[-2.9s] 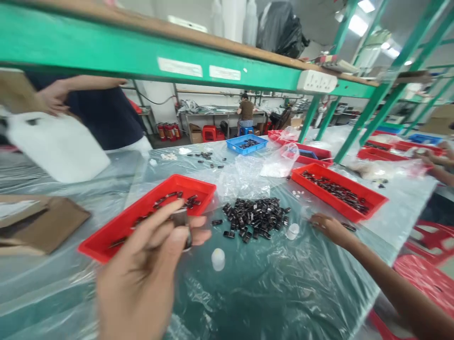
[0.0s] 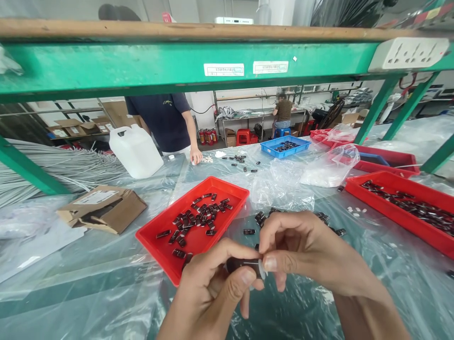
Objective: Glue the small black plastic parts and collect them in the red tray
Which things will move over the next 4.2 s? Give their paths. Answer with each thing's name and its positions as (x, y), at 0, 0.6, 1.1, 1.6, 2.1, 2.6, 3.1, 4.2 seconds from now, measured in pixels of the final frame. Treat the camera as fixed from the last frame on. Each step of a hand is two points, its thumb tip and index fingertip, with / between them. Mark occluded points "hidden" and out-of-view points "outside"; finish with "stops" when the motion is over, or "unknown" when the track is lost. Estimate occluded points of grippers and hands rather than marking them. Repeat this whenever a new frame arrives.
small black plastic part: (245, 266) (242, 257) (217, 235) (218, 238) (162, 237) (154, 248) (155, 242) (185, 237)
glue squeeze bottle with yellow needle tip: (250, 279) (250, 279) (250, 279) (250, 279) (250, 279) (250, 279) (238, 271) (269, 205)
left hand: (259, 261)/(262, 265) (254, 250)/(260, 244) (207, 226)/(207, 227) (201, 230)/(198, 235) (145, 246)/(140, 268) (131, 258)/(118, 278) (137, 246)/(135, 238) (193, 236)/(181, 224)
right hand: (261, 270)/(266, 260) (255, 262)/(264, 251) (224, 261)/(221, 260) (228, 251)/(237, 280) (269, 263)/(270, 268) (269, 290)/(255, 273) (246, 289)/(238, 275) (278, 202)/(259, 205)

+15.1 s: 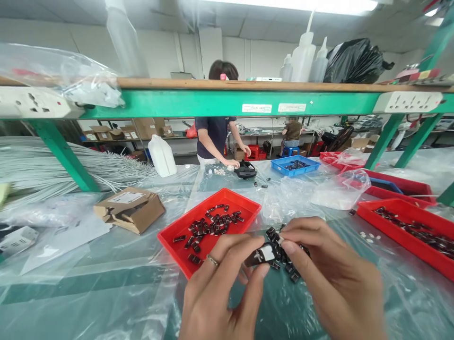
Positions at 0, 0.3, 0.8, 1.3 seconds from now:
right hand: (288, 236)/(282, 238) (285, 239)/(282, 247) (283, 235)/(280, 245) (280, 242)/(275, 249)

